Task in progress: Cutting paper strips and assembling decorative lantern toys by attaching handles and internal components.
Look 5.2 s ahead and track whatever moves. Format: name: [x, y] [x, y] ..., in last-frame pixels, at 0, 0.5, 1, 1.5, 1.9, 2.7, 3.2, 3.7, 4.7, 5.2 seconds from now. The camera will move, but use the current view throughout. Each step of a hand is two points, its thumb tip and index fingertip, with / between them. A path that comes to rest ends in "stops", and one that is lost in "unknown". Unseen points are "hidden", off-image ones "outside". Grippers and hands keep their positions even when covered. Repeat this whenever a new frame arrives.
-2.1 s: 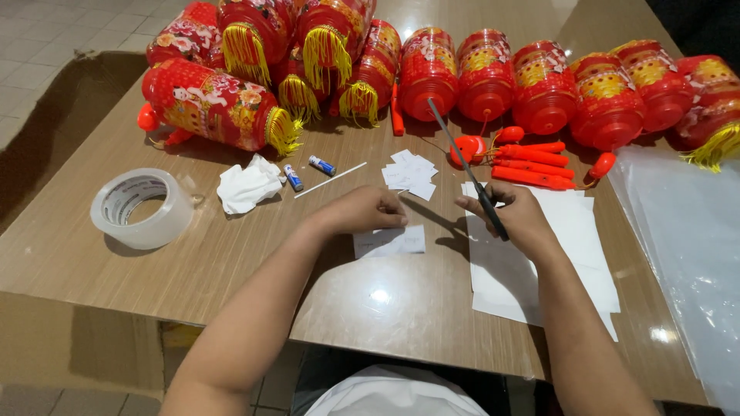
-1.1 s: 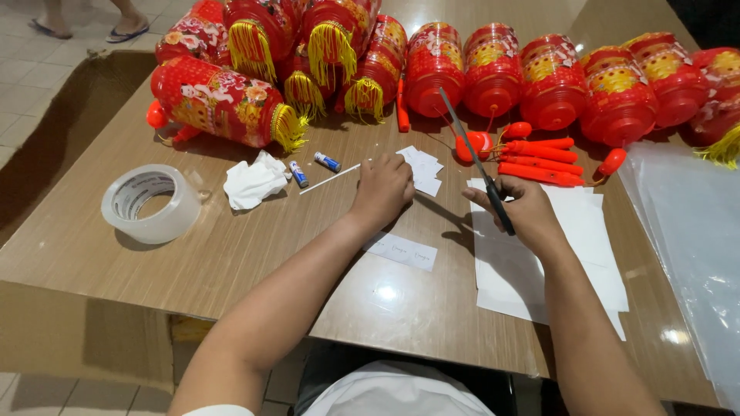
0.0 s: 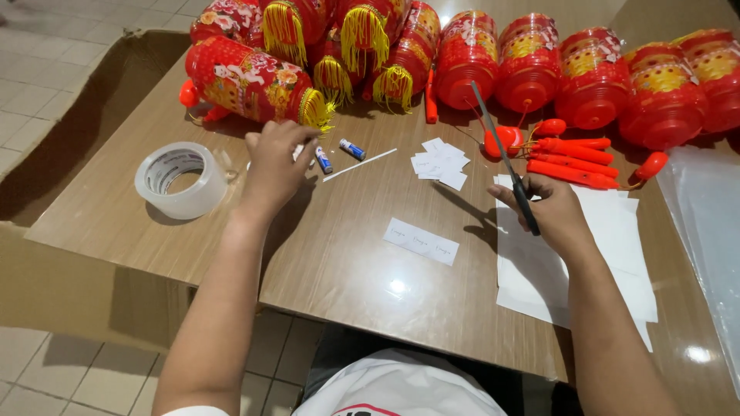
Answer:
black-handled scissors: [512, 177] [521, 172] [522, 171] [499, 187] [476, 195] [473, 196] [473, 197] [472, 198] [498, 174] [509, 169]
white paper strip with writing: [421, 242] [430, 245] [430, 245] [407, 136] [423, 152] [427, 156] [428, 156] [426, 158] [450, 217] [432, 132]
left hand: [318, 143]/[320, 137] [416, 253]/[420, 230] [406, 257]/[419, 233] [404, 146]/[404, 133] [422, 158]/[424, 153] [426, 158]/[415, 135] [429, 160]/[416, 135] [428, 160]/[415, 135] [459, 211]/[460, 184] [417, 144]/[414, 140]
right hand: [488, 191]/[511, 208] [493, 184]/[516, 202] [494, 184]/[516, 203] [477, 205]/[500, 212] [458, 218]/[480, 227] [453, 216]/[475, 228] [455, 216]/[477, 229] [456, 221]/[480, 234] [465, 206]/[476, 200] [485, 187]/[503, 198]

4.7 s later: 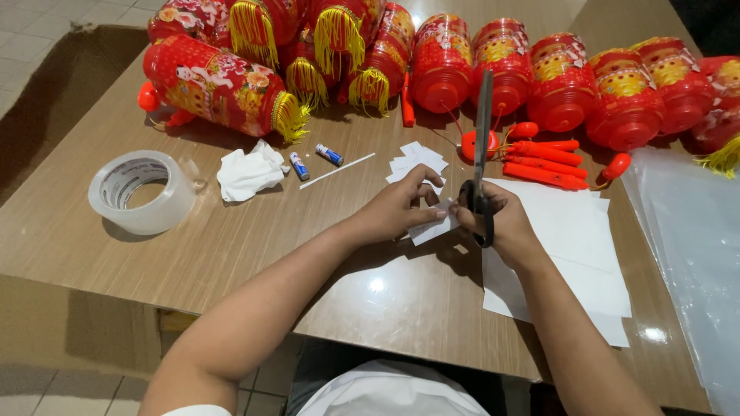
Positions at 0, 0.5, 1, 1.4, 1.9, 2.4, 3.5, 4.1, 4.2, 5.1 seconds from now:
black-handled scissors: [479, 179] [490, 174] [457, 195] [454, 197] [453, 198] [451, 199] [509, 171] [525, 167] [525, 167] [726, 267]
white paper strip with writing: [434, 224] [413, 139] [413, 129] [423, 140] [423, 141] [403, 153] hidden hidden hidden hidden
pile of small paper labels: [417, 163] [417, 163] [417, 163] [417, 163] [417, 163] [417, 163] [434, 168] [441, 169] [439, 165] [429, 168]
left hand: [441, 216]/[441, 189] [397, 149]/[394, 145] [395, 137]/[391, 140] [405, 148]/[402, 149] [404, 151]/[401, 153] [404, 152]/[401, 154] [431, 176]/[414, 140] [455, 176]/[449, 144] [447, 171]/[446, 159] [424, 183]/[427, 169]
right hand: [447, 212]/[458, 205] [466, 192]/[484, 203] [441, 217]/[460, 225] [439, 220]/[457, 227] [437, 220]/[458, 229] [435, 222]/[461, 233] [474, 183]/[494, 207] [486, 178]/[505, 202] [487, 179]/[504, 200] [718, 284]/outside

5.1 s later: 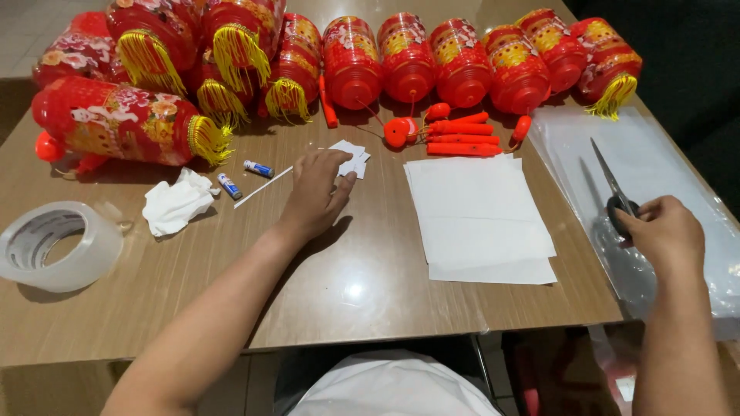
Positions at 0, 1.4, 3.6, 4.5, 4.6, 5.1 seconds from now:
black-handled scissors: [616, 194] [616, 234] stops
red lantern with yellow tassel: [243, 25] [243, 25] outside [503, 127] [497, 160] [464, 186]
orange-red lantern handle tube: hidden hidden outside [299, 195] [291, 198] [290, 199]
left hand: [351, 175]/[352, 162] [346, 171]/[340, 196] [330, 155]/[331, 152] [329, 168]/[326, 174] [319, 165]/[321, 173] [292, 158]/[323, 165]
right hand: [618, 210]/[641, 218] [396, 210]/[386, 197] outside [557, 177]/[575, 84] [556, 195]/[552, 116] [524, 197]/[508, 141]

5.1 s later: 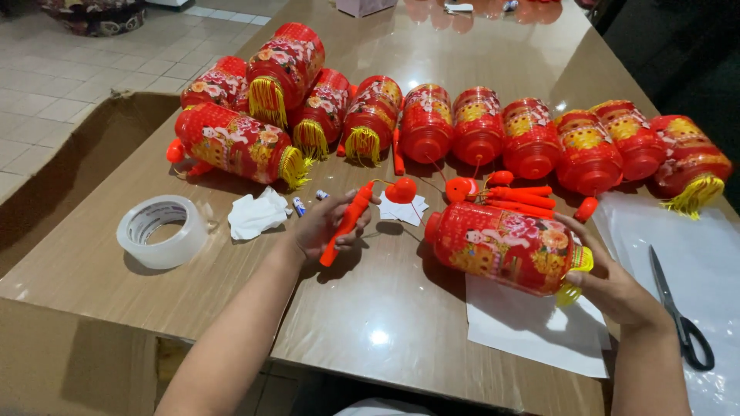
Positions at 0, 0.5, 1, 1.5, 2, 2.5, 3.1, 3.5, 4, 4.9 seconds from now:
red lantern with yellow tassel: [504, 247] [481, 232] stops
orange-red lantern handle tube: [343, 229] [350, 249] [358, 253] [401, 274] [409, 267] [407, 243] [400, 239] [401, 241] [400, 226] [403, 238]
orange-red handle cap: [365, 192] [372, 217] [365, 220] [390, 225] [385, 224] [382, 204] [372, 192] stops
left hand: [354, 194]/[378, 205] [377, 228]/[378, 225] [377, 245]/[387, 214] [296, 204]/[294, 184] [378, 219]/[378, 211] [398, 197]/[412, 211] [383, 187]/[397, 201] [384, 190]/[404, 202] [394, 191]/[404, 202] [385, 188]/[404, 195]
right hand: [567, 272]/[557, 215] [606, 215]/[619, 204] [373, 228]/[377, 228] [395, 228]/[388, 241] [399, 244]/[402, 227] [403, 215]/[392, 235] [398, 224]/[387, 229] [397, 211]/[387, 252] [397, 228]/[399, 231] [396, 231]/[394, 236]

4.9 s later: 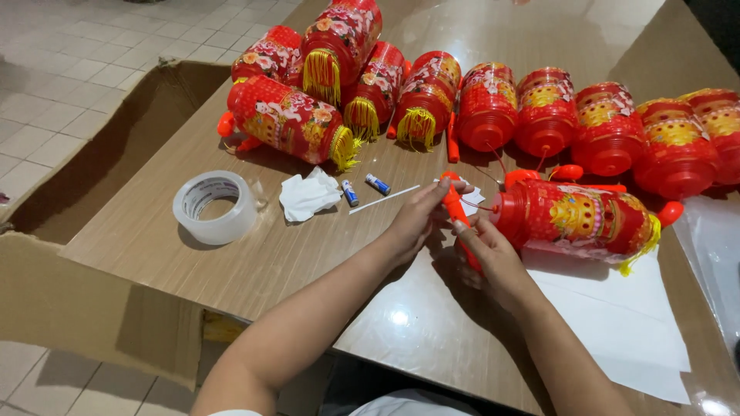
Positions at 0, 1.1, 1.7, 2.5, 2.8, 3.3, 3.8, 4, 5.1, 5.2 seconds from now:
orange-red handle cap: [447, 186] [456, 185] [441, 179] [414, 213] stops
crumpled white tissue: [309, 194] [309, 194] [309, 194] [309, 194] [326, 188] [323, 183] [441, 144] [506, 184] [464, 232] [467, 228]
left hand: [448, 175]/[465, 183] [454, 181]/[464, 184] [447, 191]/[441, 182] [386, 165]/[372, 170] [321, 189]/[305, 175] [310, 178]/[302, 172] [399, 138]/[386, 149] [458, 173]/[451, 169] [448, 234]/[467, 218] [446, 231]/[467, 210]
right hand: [457, 223]/[453, 228] [468, 208]/[454, 228] [455, 223]/[467, 226] [465, 222]/[469, 221] [459, 225]/[469, 222] [453, 228]/[466, 228] [461, 228]/[471, 221] [463, 229]/[469, 220] [453, 253]/[458, 239] [453, 250]/[461, 235]

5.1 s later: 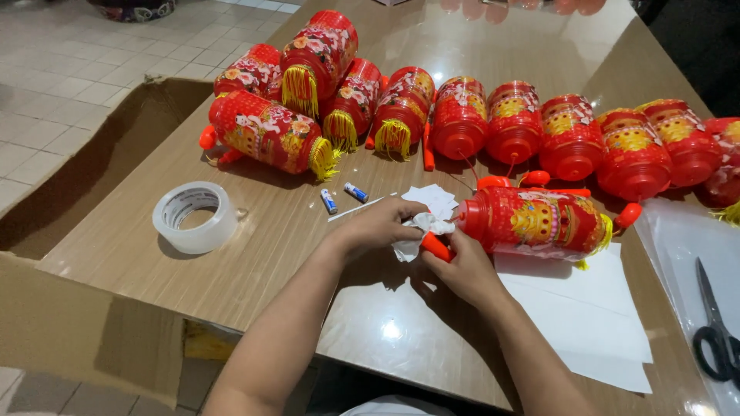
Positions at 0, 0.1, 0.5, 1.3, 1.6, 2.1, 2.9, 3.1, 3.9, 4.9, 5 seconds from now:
orange-red lantern handle tube: [436, 246] [437, 243] [447, 228] [447, 229] [445, 229] [445, 230] [444, 238] [443, 231] [425, 211] [455, 200] [465, 212]
crumpled white tissue: [421, 232] [422, 228] [409, 201] [427, 213] [419, 217] [418, 214] [422, 204] [416, 208] [428, 207] [440, 218] [443, 230]
left hand: [419, 240]/[438, 224] [418, 237]/[438, 216] [408, 205]/[421, 183] [433, 213]/[437, 195] [437, 209]/[433, 203] [432, 195]/[419, 208] [436, 203]/[424, 206] [432, 197]/[421, 203] [434, 185]/[435, 197] [442, 216]/[440, 217] [450, 219]/[441, 230]
right hand: [425, 258]/[431, 244] [425, 255]/[433, 241] [432, 234]/[445, 224] [445, 217]/[436, 221] [437, 223]/[431, 224] [434, 224]/[430, 218] [446, 212]/[433, 232] [426, 231]/[434, 219] [427, 231]/[421, 221] [466, 214]/[459, 209] [467, 210]/[463, 206]

